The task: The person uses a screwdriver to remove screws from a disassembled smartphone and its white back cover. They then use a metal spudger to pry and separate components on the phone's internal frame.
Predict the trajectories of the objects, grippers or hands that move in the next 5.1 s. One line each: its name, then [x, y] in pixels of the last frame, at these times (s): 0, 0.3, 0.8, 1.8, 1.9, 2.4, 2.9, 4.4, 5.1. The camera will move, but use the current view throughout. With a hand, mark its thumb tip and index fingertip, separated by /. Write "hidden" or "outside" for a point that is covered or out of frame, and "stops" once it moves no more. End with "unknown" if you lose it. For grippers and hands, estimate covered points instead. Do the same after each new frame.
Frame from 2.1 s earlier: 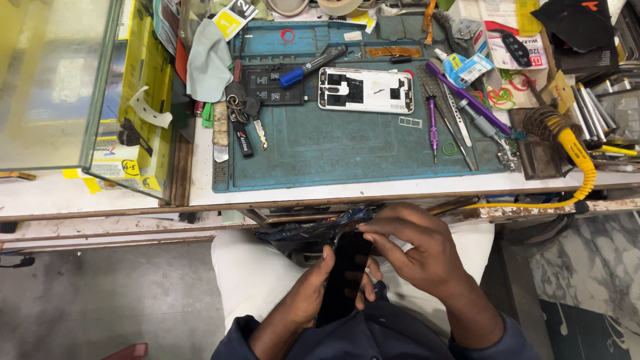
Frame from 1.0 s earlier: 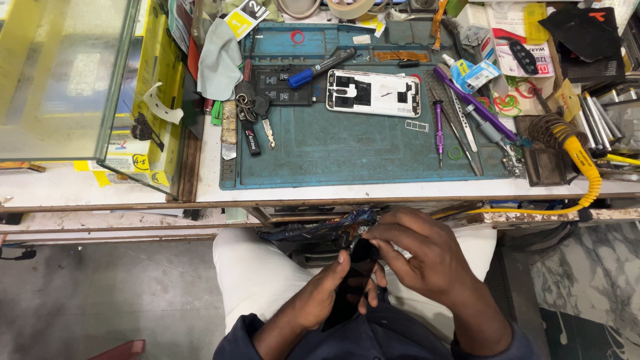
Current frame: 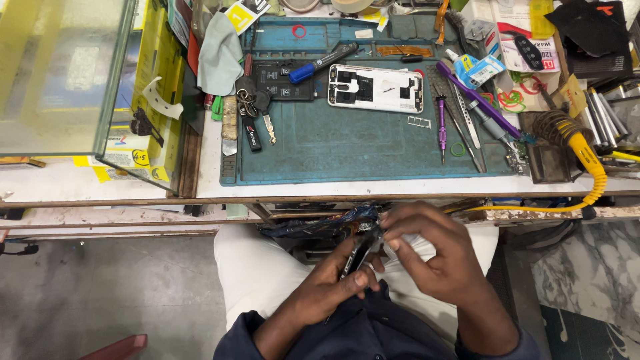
left hand: [364, 274]/[376, 244] [369, 273]/[353, 220] [376, 291]/[346, 217] [346, 274]/[343, 210] [344, 268]/[342, 211] [351, 281]/[341, 205] [357, 282]/[345, 203] [347, 215]/[318, 184] [330, 205]/[314, 181]
right hand: [395, 242]/[393, 236] [396, 227]/[386, 215] [367, 272]/[373, 206] [349, 265]/[360, 198] [350, 264]/[361, 197] [371, 272]/[383, 196] [376, 266]/[387, 192] [353, 266]/[356, 222] [361, 264]/[359, 224]

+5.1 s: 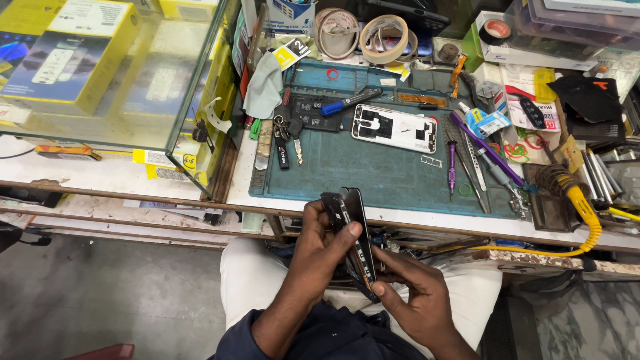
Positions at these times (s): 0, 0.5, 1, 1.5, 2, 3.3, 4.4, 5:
long metal spudger: [467, 172] [467, 172] [467, 172] [467, 172] [474, 180] [494, 194] [443, 268] [444, 268]
left hand: [354, 225]/[339, 204] [352, 223]/[334, 198] [351, 164]/[327, 146] [339, 144]/[331, 131] [339, 143]/[332, 134] [349, 140]/[337, 128] [350, 143]/[334, 133] [351, 144]/[337, 133]
right hand: [375, 285]/[376, 248] [374, 281]/[381, 246] [384, 234]/[390, 200] [447, 190]/[450, 177] [455, 176]/[458, 169] [481, 192]/[481, 194] [408, 225]/[413, 225] [405, 221]/[406, 219]

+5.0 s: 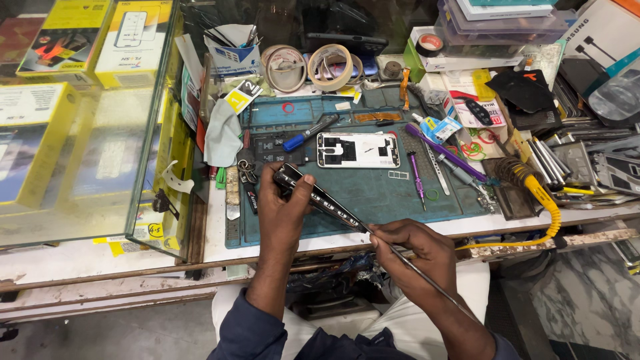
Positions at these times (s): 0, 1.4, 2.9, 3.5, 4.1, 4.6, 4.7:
long metal spudger: [424, 277] [420, 275] [430, 279] [392, 248] [375, 243] [378, 256] [373, 255]
right hand: [376, 242]/[377, 240] [371, 239]/[371, 233] [376, 247]/[380, 236] [344, 216]/[345, 207] [331, 207]/[333, 200] [338, 218]/[338, 208] [335, 217]/[334, 208]

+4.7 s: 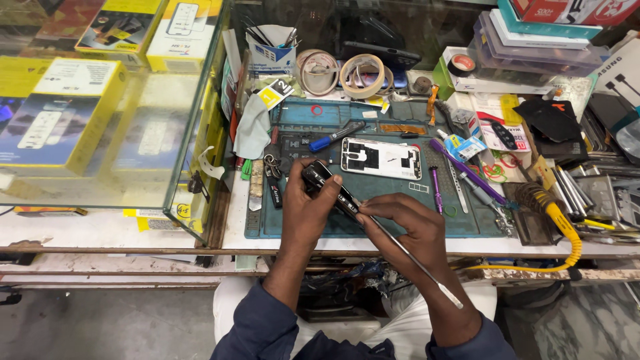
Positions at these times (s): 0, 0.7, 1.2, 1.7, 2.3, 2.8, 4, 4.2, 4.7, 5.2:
long metal spudger: [409, 254] [397, 248] [392, 244] [390, 244] [390, 245] [434, 289] [458, 297] [449, 293] [458, 288] [431, 268]
right hand: [363, 219]/[364, 209] [356, 215]/[357, 204] [351, 211]/[354, 200] [350, 209]/[353, 201] [350, 209]/[354, 199] [390, 250]/[393, 240] [410, 256]/[409, 247] [406, 255]/[408, 244] [413, 248]/[408, 231] [392, 235]/[386, 216]

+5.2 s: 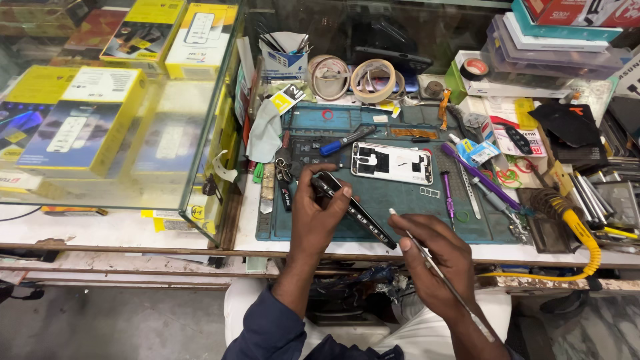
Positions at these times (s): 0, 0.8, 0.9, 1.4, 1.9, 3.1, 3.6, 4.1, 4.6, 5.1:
long metal spudger: [441, 275] [454, 303] [453, 303] [447, 295] [445, 293] [452, 294] stops
right hand: [402, 241]/[396, 221] [411, 266]/[416, 264] [411, 266]/[415, 264] [407, 260]/[408, 254] [408, 259]/[410, 254] [408, 255]/[414, 256] stops

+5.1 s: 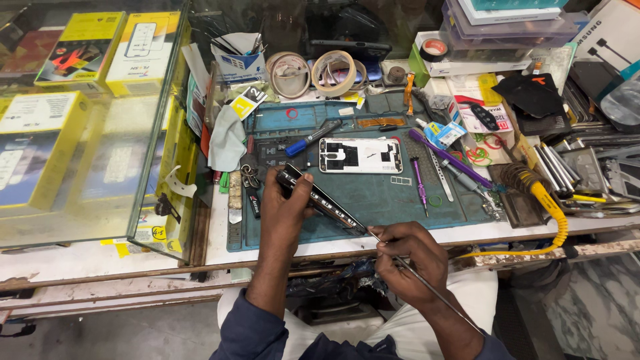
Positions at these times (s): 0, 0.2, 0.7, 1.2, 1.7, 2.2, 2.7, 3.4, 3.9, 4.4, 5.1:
right hand: [379, 246]/[384, 247] [379, 245]/[383, 246] [379, 243]/[383, 245] [378, 243]/[382, 244] [379, 246]/[384, 247] [378, 246]/[383, 245] [380, 247]/[384, 247] [380, 245]/[384, 245] [380, 246]/[385, 246] [380, 246]/[385, 246] [373, 241]/[373, 236]

